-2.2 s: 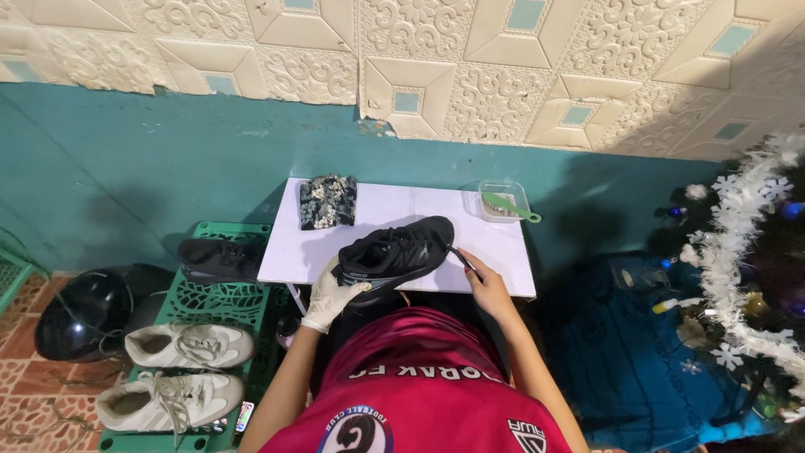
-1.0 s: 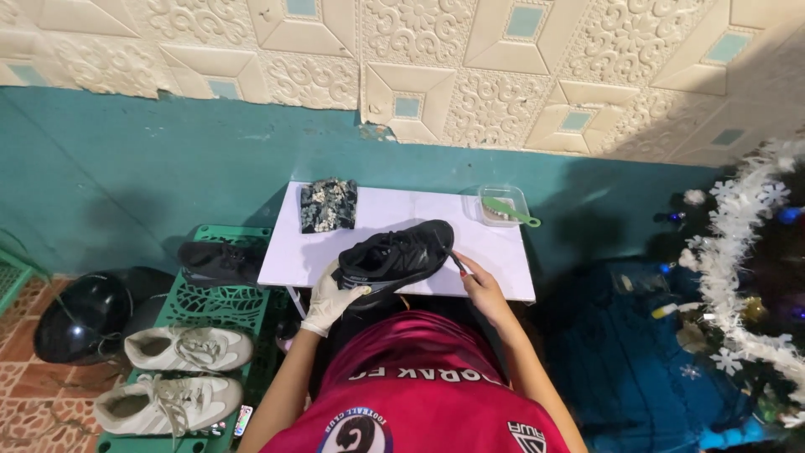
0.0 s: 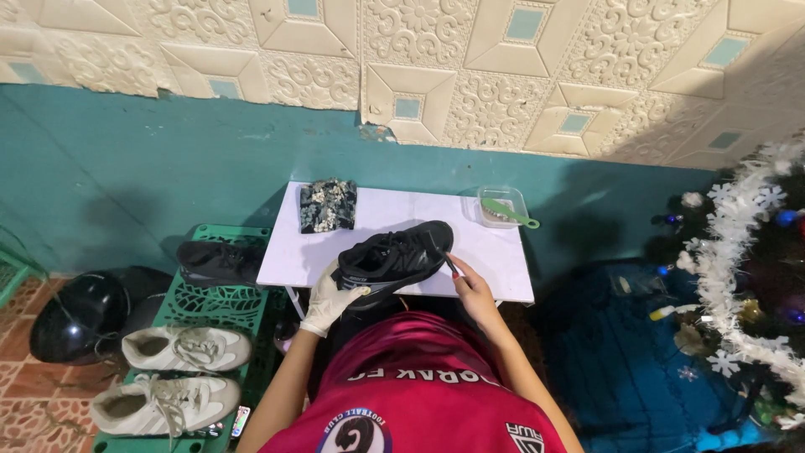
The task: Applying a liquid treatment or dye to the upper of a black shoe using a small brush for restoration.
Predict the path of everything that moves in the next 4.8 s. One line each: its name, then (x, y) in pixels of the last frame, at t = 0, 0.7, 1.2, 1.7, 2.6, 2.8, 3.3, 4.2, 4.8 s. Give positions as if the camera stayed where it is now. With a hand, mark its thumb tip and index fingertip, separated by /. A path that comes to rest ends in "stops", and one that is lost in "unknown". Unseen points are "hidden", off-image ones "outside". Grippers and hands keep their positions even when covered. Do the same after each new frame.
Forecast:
right hand: (456, 275)/(447, 255) (454, 281)/(442, 261) (452, 283)/(440, 264) (456, 280)/(446, 261) (459, 274)/(450, 260) (458, 277)/(447, 272) stops

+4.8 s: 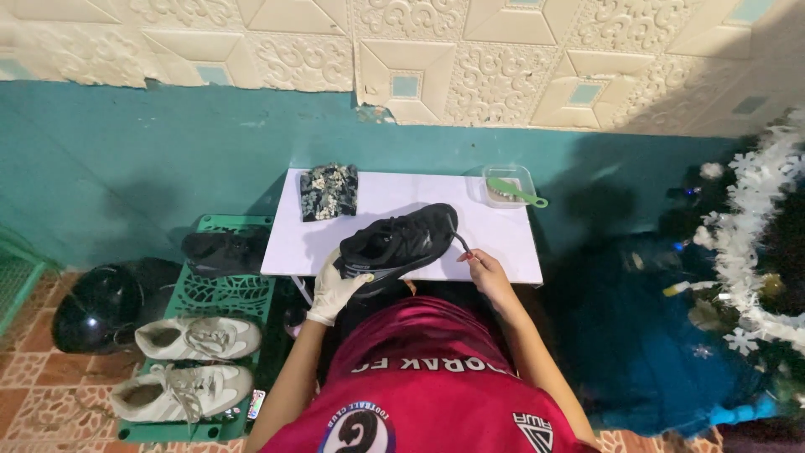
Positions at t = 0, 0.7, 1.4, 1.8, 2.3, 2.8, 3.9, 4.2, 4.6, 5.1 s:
small black and red toothbrush: (462, 243) (448, 250) stops
right hand: (467, 256)/(456, 256) (458, 257)/(450, 265) (462, 258)/(457, 270) (460, 260)/(456, 271) (457, 263)/(456, 279) stops

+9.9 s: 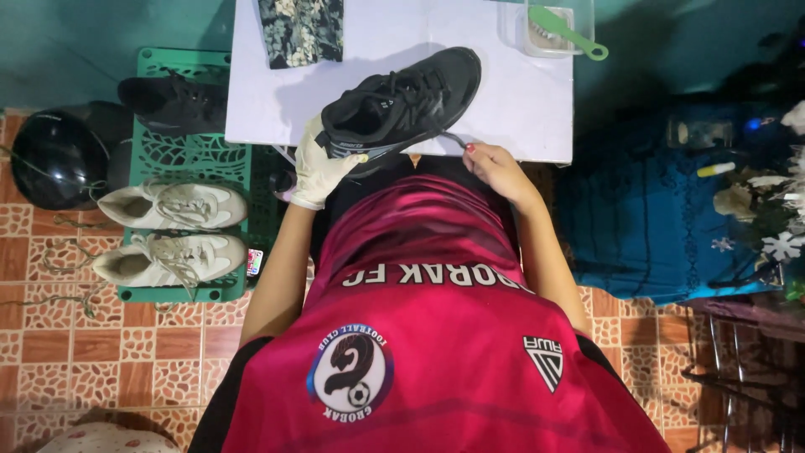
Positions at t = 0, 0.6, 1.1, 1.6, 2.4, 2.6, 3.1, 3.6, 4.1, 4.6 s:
small black and red toothbrush: (454, 138) (461, 129) (459, 132) (467, 125) (462, 122) (464, 124) (453, 132) (451, 131) (454, 132) (446, 140)

